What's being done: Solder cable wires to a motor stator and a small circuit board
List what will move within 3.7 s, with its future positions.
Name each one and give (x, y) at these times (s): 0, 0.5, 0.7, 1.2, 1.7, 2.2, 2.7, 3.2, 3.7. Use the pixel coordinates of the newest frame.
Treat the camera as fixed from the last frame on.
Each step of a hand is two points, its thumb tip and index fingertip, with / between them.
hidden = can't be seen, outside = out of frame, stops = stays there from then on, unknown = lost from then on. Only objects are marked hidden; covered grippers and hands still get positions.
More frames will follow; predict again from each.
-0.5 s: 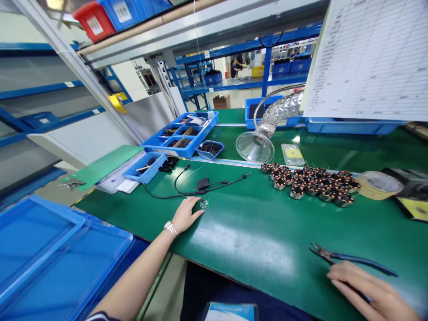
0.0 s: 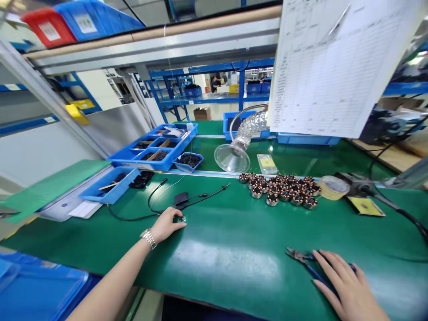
small round circuit board: (181, 219) (197, 230) (226, 249) (236, 257) (241, 261) (243, 253) (257, 257) stops
blue-handled cutting pliers: (309, 262) (318, 260) (269, 273) (271, 279) (274, 283) (281, 269) (314, 248) (330, 253) (330, 253)
thin green circuit board edge strip: hidden hidden (232, 251) (243, 262) (248, 266) (256, 251) (256, 267) outside hidden
left hand: (187, 223)/(183, 217) (201, 233)/(198, 228) (227, 250)/(226, 241) (238, 259)/(238, 248) (244, 261)/(242, 252) (247, 249)/(249, 248) (262, 276)/(255, 290) outside/(292, 319) (249, 267)/(236, 238)
right hand: (317, 282)/(313, 252) (305, 276)/(304, 252) (271, 290)/(263, 263) (270, 298)/(260, 268) (276, 306)/(264, 275) (284, 290)/(274, 263) (311, 259)/(308, 239) outside outside

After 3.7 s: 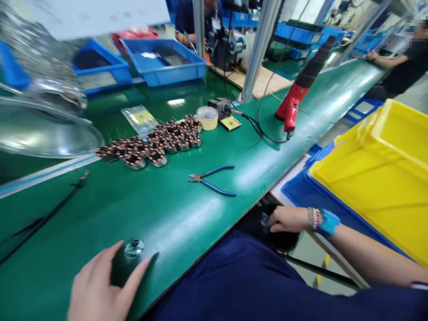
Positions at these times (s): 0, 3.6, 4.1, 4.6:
soldering iron: (242, 115) (232, 147) (237, 148) (236, 186)
short black cable with connector: (19, 233) (19, 233) outside outside
right hand: (268, 231)/(274, 231) (220, 139)/(217, 135) (218, 144)/(219, 136) (196, 201)/(193, 194)

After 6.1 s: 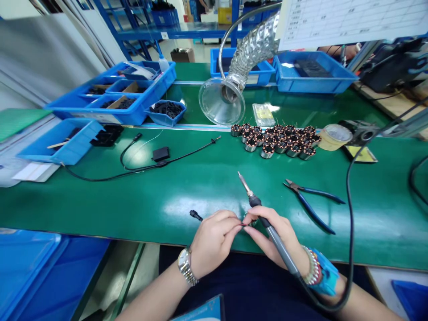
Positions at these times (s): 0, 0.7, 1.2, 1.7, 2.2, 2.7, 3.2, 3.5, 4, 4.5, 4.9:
soldering iron: (269, 227) (273, 224) (304, 224) (303, 231) (302, 230) (304, 231) (301, 232) (307, 231) (271, 228) stops
short black cable with connector: (204, 220) (202, 222) (206, 214) (206, 214) (206, 214) (206, 213) (206, 214) (206, 214) (206, 214) (210, 209) (211, 208)
left hand: (240, 225)/(247, 227) (237, 220)/(239, 223) (241, 214)/(240, 218) (241, 215)/(240, 218) (241, 214)/(240, 217) (241, 214)/(240, 217) (241, 214)/(240, 217) (241, 214)/(240, 217) (241, 216)/(240, 217) (238, 213)/(244, 214) (240, 218)/(241, 219)
right hand: (250, 227)/(248, 214) (257, 220)/(255, 207) (284, 222)/(278, 211) (278, 225)/(270, 221) (277, 225)/(270, 221) (278, 224)/(270, 220) (277, 225)/(268, 221) (283, 225)/(276, 217) (258, 226)/(249, 211) stops

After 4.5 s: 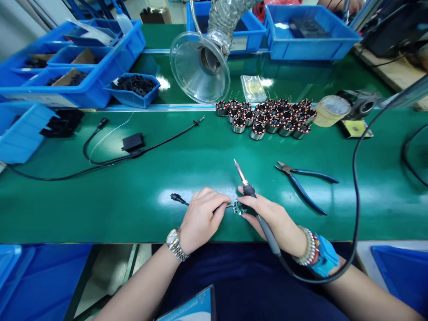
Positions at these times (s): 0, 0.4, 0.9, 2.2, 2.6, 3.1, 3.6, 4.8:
soldering iron: (261, 218) (261, 217) (278, 223) (295, 240) (296, 240) (297, 240) (270, 225) (295, 250)
left hand: (224, 204)/(231, 204) (227, 209)/(228, 210) (231, 208)/(230, 210) (230, 207)/(227, 210) (231, 207)/(228, 210) (230, 208)/(228, 210) (230, 210)/(229, 210) (231, 211)/(229, 214)
right hand: (248, 215)/(237, 202) (249, 214)/(238, 202) (258, 216)/(251, 208) (265, 227)/(255, 221) (267, 227)/(255, 221) (268, 227)/(257, 220) (252, 216)/(243, 206) (267, 234)/(254, 228)

